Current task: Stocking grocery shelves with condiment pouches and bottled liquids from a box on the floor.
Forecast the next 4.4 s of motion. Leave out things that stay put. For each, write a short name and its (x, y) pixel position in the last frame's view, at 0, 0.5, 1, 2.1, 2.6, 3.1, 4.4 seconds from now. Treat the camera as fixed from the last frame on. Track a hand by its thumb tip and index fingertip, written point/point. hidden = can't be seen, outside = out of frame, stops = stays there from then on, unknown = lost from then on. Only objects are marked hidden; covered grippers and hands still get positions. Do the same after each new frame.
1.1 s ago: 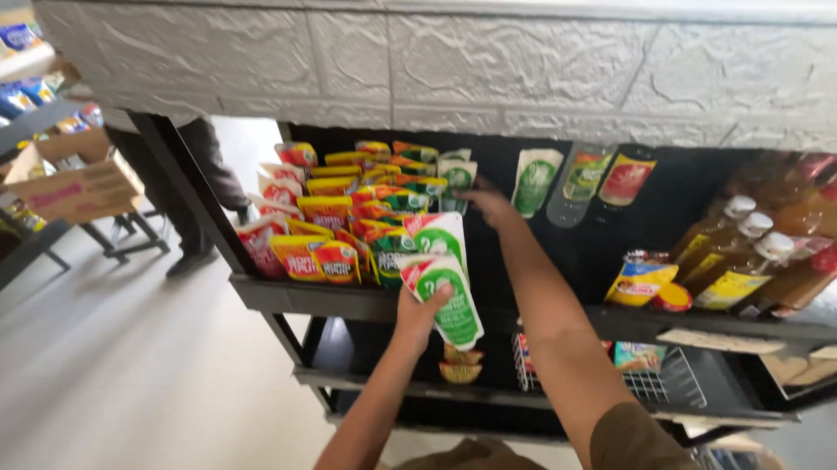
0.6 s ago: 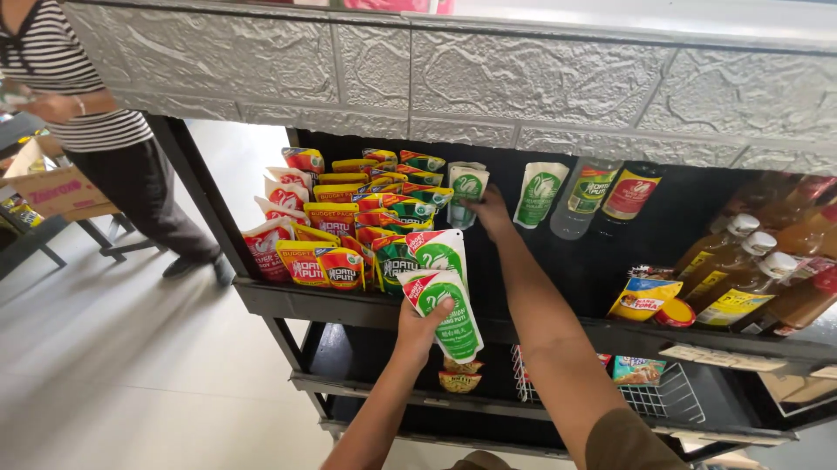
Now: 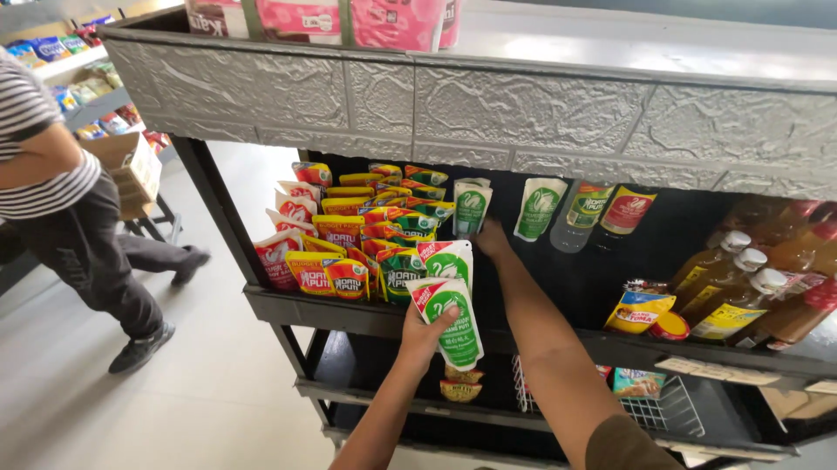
green and white vinegar pouch with red corner: (449, 268) (463, 278) (479, 255) (462, 228) stops
green and white vinegar pouch with red corner: (449, 321) (456, 334) (461, 340) (471, 308) (483, 264) (482, 250) (463, 245)
green and white vinegar pouch with red corner: hidden hidden hidden hidden (459, 311) (446, 315) (485, 282)
left hand: (455, 307)/(444, 287) (462, 320)/(454, 299) (469, 329)/(461, 307) (475, 294)/(467, 276) (470, 311)/(455, 288) (456, 314)/(448, 296) (469, 294)/(471, 273)
right hand: (463, 235)/(472, 214) (477, 301)/(469, 287) (488, 255)/(485, 254) (489, 309)/(481, 305) (483, 279)/(484, 263) (474, 259)/(480, 246) (482, 293)/(490, 271)

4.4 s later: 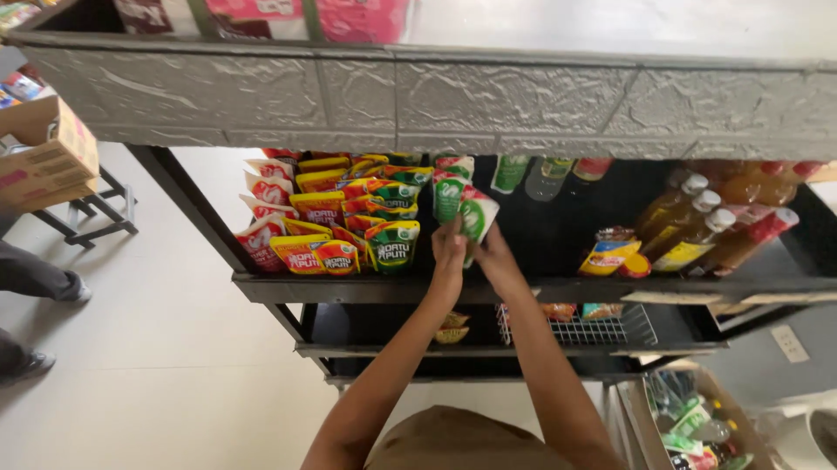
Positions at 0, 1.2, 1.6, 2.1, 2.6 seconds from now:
green and white vinegar pouch with red corner: (473, 225) (450, 218) (445, 212) (446, 214) (443, 221)
green and white vinegar pouch: (510, 172) (510, 172) (510, 172) (510, 172) (487, 170)
left hand: (458, 238)/(457, 217) (457, 227)/(449, 201) (448, 222)/(444, 202) (449, 236)/(418, 206) (458, 263)/(426, 239)
right hand: (470, 236)/(476, 213) (446, 220)/(453, 194) (448, 228)/(451, 198) (482, 215)/(482, 188) (462, 204)/(465, 178)

